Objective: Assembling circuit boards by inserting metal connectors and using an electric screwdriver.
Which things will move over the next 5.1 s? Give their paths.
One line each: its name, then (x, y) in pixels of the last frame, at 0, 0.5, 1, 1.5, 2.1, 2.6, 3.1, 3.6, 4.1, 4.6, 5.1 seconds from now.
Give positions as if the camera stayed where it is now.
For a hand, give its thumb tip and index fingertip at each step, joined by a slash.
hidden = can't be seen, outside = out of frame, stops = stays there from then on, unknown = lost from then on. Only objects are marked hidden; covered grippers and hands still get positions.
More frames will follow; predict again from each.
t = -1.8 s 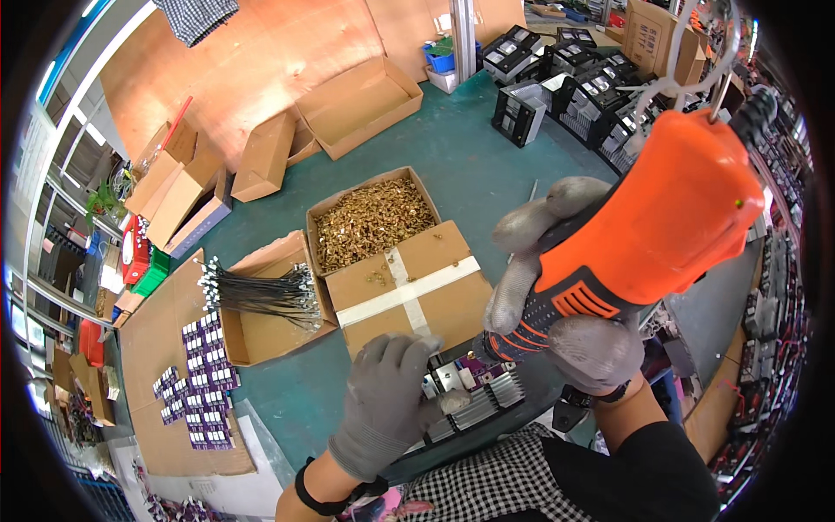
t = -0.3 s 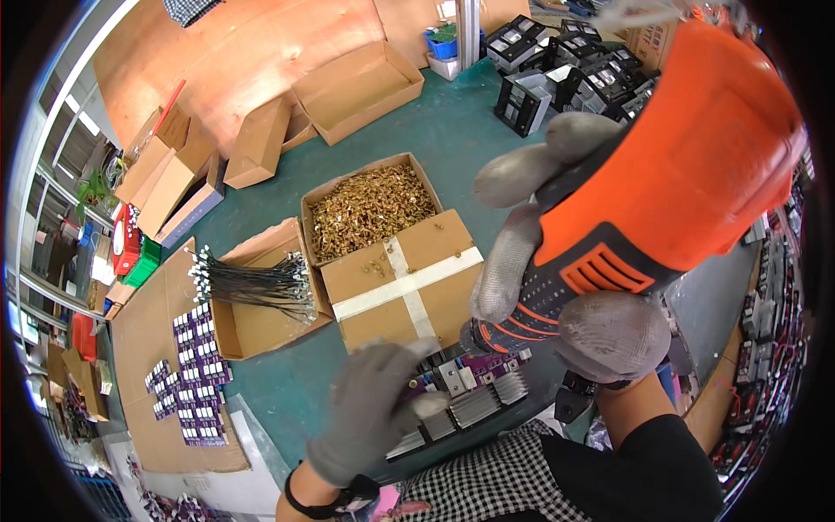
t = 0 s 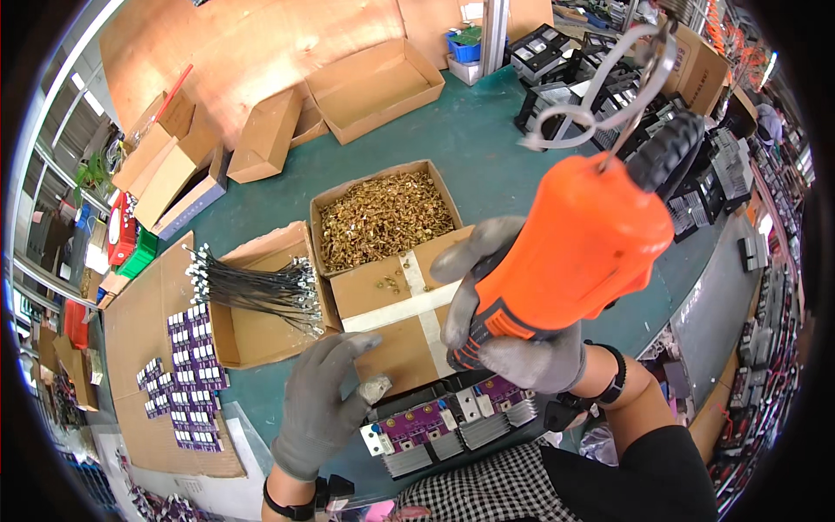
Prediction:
orange electric screwdriver: (561, 261) (699, 303) (745, 361) (753, 348) (692, 283) (687, 301) (712, 285) (764, 324) (781, 349) (708, 298) (693, 296)
black heat-sink module with purple circuit board: (412, 435) (412, 435) (412, 435) (412, 435) (410, 425) (413, 427) (418, 437) (418, 437) (418, 437) (428, 428) (434, 426)
left hand: (391, 383)/(368, 344) (434, 390)/(441, 369) (445, 412)/(465, 390) (458, 402)/(477, 380) (496, 422)/(474, 374) (498, 420)/(474, 376) (374, 292)/(368, 274) (471, 394)/(472, 373) (501, 419)/(484, 377) (464, 429)/(435, 375) (465, 426)/(436, 384)
right hand: (464, 350)/(480, 227) (699, 398)/(670, 113) (725, 445)/(756, 205) (739, 423)/(760, 204) (613, 349)/(627, 225) (616, 387)/(625, 227) (672, 371)/(652, 182) (779, 373)/(777, 165) (769, 413)/(793, 233) (640, 348)/(658, 246) (620, 341)/(636, 241)

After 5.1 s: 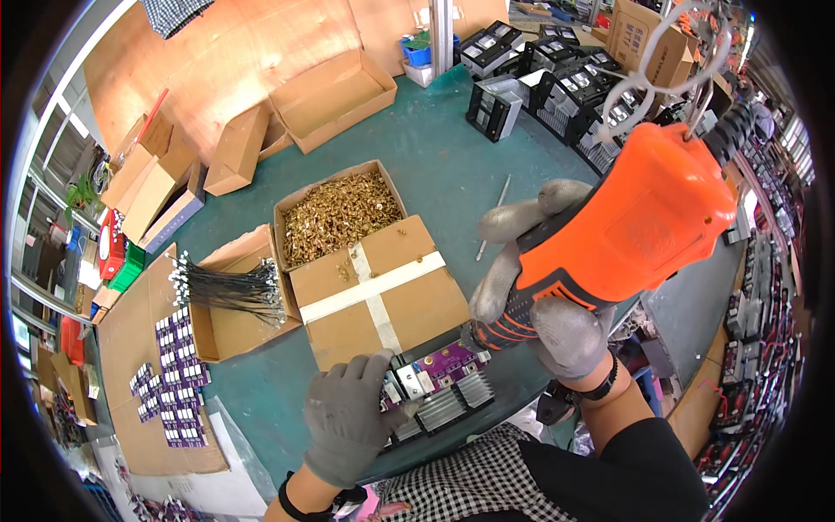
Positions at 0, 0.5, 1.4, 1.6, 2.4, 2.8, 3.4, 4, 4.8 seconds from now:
orange electric screwdriver: (603, 245) (612, 254) (597, 259) (589, 250) (610, 289) (616, 240) (509, 260) (515, 279) (498, 282)
black heat-sink module with purple circuit board: (395, 411) (395, 412) (395, 413) (398, 413) (401, 413) (404, 413) (377, 413) stops
left hand: (418, 406)/(384, 364) (421, 405)/(384, 364) (420, 408)/(389, 361) (420, 407)/(387, 361) (420, 408)/(391, 360) (421, 408)/(387, 360) (375, 419)/(325, 382) (374, 416)/(334, 378) (377, 415)/(335, 380)
right hand: (518, 297)/(526, 197) (554, 336)/(536, 165) (459, 381)/(493, 195) (487, 358)/(493, 183) (552, 361)/(521, 190) (519, 327)/(496, 150) (351, 362)/(376, 233) (329, 396)/(339, 241) (331, 389)/(331, 273)

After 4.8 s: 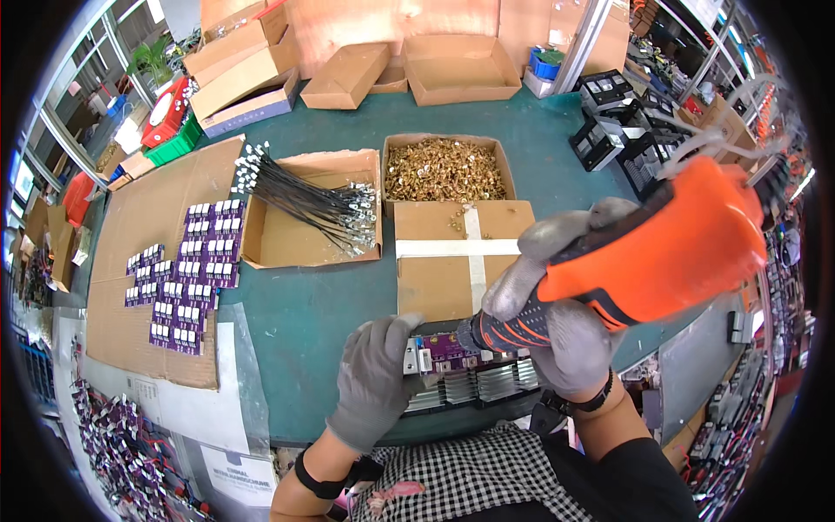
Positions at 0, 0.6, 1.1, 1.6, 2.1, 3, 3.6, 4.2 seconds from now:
orange electric screwdriver: (624, 270) (677, 174) (635, 208) (608, 240) (602, 245) (593, 244) (602, 159) (602, 159)
black heat-sink module with purple circuit board: (434, 368) hidden hidden (452, 380) (438, 371) (437, 373) (442, 365) (427, 318)
black heat-sink module with purple circuit board: (506, 371) (506, 371) (506, 371) (506, 371) (506, 371) (506, 371) (515, 352) (508, 308)
left hand: (435, 373)/(415, 324) (593, 401)/(591, 200) (578, 403)/(589, 235) (510, 434)/(475, 264) (444, 378)/(403, 320) (445, 375)/(409, 320) (436, 374)/(409, 313) (401, 389)/(419, 382)
right hand: (547, 304)/(580, 201) (524, 304)/(582, 186) (498, 252)/(551, 146) (514, 296)/(577, 192) (521, 279)/(572, 183) (494, 287)/(540, 170) (534, 366)/(540, 284) (524, 376)/(518, 360)

